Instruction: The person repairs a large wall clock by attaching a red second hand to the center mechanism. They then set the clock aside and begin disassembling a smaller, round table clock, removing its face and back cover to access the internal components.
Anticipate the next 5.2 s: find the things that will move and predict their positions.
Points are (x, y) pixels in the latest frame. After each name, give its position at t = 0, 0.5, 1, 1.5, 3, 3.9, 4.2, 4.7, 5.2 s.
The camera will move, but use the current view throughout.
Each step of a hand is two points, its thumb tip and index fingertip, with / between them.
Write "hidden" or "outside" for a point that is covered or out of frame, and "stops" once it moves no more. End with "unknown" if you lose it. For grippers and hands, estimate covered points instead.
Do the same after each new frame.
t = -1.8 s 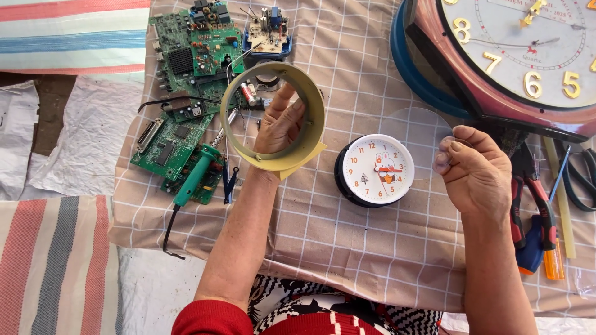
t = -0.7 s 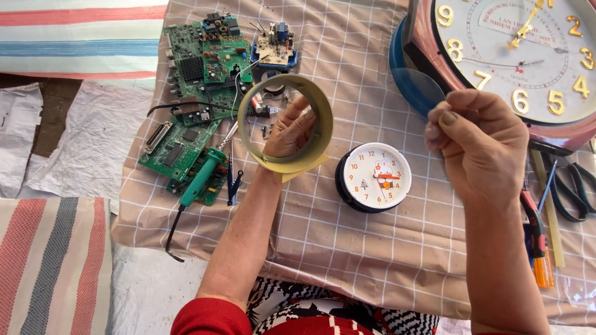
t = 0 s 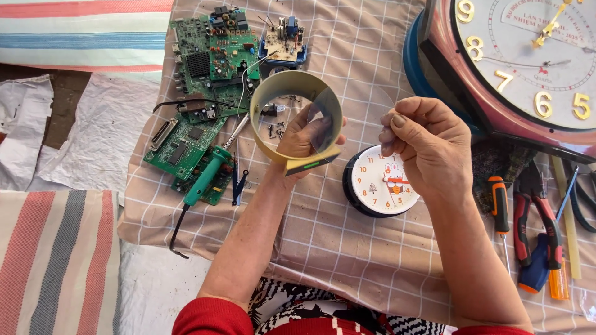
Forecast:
olive-yellow round clock casing: (296, 119) (298, 118) (319, 137) (322, 141) (324, 146) (326, 146) (326, 145) (326, 143) (329, 148)
clear round clock lens: (347, 123) (347, 122) (332, 136) (324, 141) (322, 144) (320, 145) (320, 145) (319, 146) (321, 151)
left hand: (331, 119)/(325, 104) (335, 124)/(335, 110) (351, 139)/(354, 117) (352, 142)/(361, 118) (349, 151)/(363, 127) (353, 150)/(368, 128) (354, 148)/(368, 128) (358, 151)/(367, 140) (359, 159)/(367, 149)
right hand: (396, 119)/(398, 107) (390, 123)/(391, 113) (375, 132)/(379, 124) (359, 142)/(361, 134) (364, 157)/(351, 145) (358, 162)/(346, 162) (357, 163)/(345, 162) (361, 152)/(371, 115) (366, 152)/(365, 120)

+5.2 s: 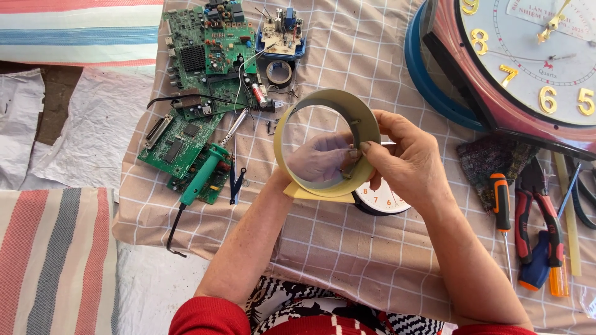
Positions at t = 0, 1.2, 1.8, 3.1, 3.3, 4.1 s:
olive-yellow round clock casing: (327, 143) (323, 151) (324, 153) (350, 131) stops
clear round clock lens: (319, 146) (316, 149) (318, 149) (341, 128) stops
left hand: (358, 154)/(365, 144) (357, 154)/(366, 133) (356, 157)/(365, 132) (293, 95)/(336, 108) (295, 95)/(332, 111) (288, 94)/(332, 103)
right hand: (365, 148)/(364, 114) (364, 152)/(362, 121) (370, 154)/(364, 126) (392, 137)/(391, 107) stops

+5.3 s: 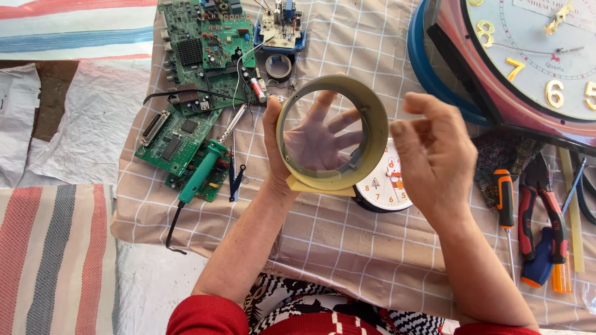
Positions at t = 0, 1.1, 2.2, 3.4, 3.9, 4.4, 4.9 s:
olive-yellow round clock casing: (332, 134) (343, 148) (332, 122) (338, 122) (346, 122) (334, 118) (342, 116)
clear round clock lens: (323, 131) (335, 141) (328, 127) (334, 125) (338, 126) (333, 120) (343, 114)
left hand: (268, 101)/(338, 82) (295, 106)/(358, 88) (265, 99)/(322, 86) (300, 105)/(330, 100) (281, 103)/(334, 97) (276, 108)/(329, 84) (285, 103)/(336, 88)
right hand: (399, 128)/(408, 101) (362, 171)/(355, 146) (362, 181)/(366, 158) (351, 181)/(357, 161) (359, 184)/(362, 159) (358, 188)/(367, 149) (364, 179)/(366, 157)

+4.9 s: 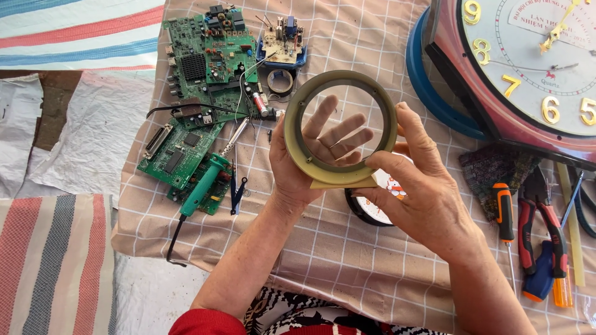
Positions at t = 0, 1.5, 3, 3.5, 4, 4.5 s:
olive-yellow round clock casing: (340, 128) (333, 138) (328, 132) (333, 124) stops
clear round clock lens: (341, 126) (330, 135) (324, 131) (327, 126) stops
left hand: (284, 115)/(335, 100) (257, 118)/(335, 97) (263, 117)/(335, 95) (275, 111)/(336, 96) stops
right hand: (362, 188)/(364, 167) (357, 199)/(364, 175) (419, 147)/(420, 127) (419, 149)/(419, 145) (408, 158)/(407, 161) (410, 158)/(409, 162)

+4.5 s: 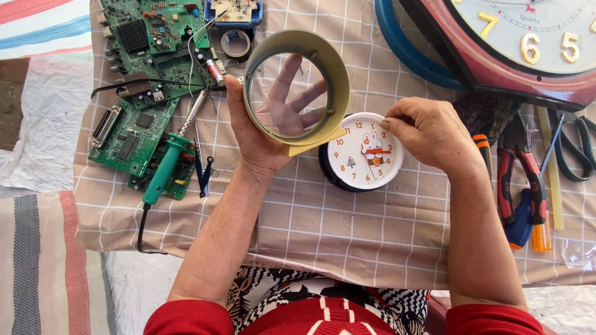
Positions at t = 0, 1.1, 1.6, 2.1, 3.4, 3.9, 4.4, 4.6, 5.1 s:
olive-yellow round clock casing: (296, 89) (297, 89) (297, 89) (301, 88) (281, 132) (287, 136) stops
clear round clock lens: (289, 94) (289, 93) (288, 92) (292, 93) (267, 138) (288, 142) stops
small white clock face with rabbit: (365, 152) (365, 152) (365, 152) (365, 152) (365, 152) (365, 152) (387, 150) (389, 149) (401, 142)
black round clock back cover: (330, 171) (330, 171) (330, 171) (330, 171) (330, 171) (330, 171) (352, 169) (353, 167) (359, 160)
left hand: (229, 81)/(298, 59) (230, 81)/(298, 60) (228, 80)/(297, 59) (235, 78)/(301, 66) (223, 113)/(222, 91) (241, 152)/(241, 139) (254, 126)/(257, 112) (272, 115)/(274, 98) (281, 115)/(279, 97)
right hand: (388, 123)/(387, 127) (390, 124)/(403, 126) (394, 119)/(403, 124) (395, 121)/(408, 125) (316, 167)/(313, 151) (394, 126)/(399, 105) (400, 119)/(403, 117) (404, 117)/(405, 117) (416, 107)/(416, 107)

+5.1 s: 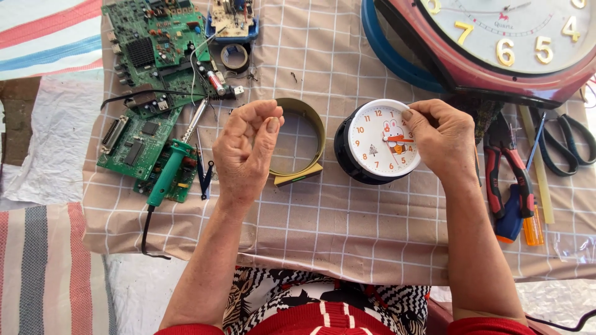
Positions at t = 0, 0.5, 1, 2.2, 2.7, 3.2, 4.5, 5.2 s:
small white clock face with rabbit: (385, 139) (398, 102) (380, 140) (442, 121) (429, 129) (390, 126) (297, 103) (308, 108)
black round clock back cover: (347, 157) (349, 129) (346, 176) (366, 163) (377, 164) (372, 162) stops
left hand: (275, 119)/(273, 103) (317, 125)/(327, 50) (348, 153)/(370, 125) (357, 135)/(378, 94) (358, 129)/(372, 122) (335, 82)/(352, 68) (260, 71)/(292, 73) (270, 74)/(306, 80)
right hand: (403, 111)/(403, 111) (413, 70)/(412, 68) (392, 110)/(390, 109) (455, 97)/(455, 94) (446, 99)/(445, 98) (411, 89)/(411, 87) unknown

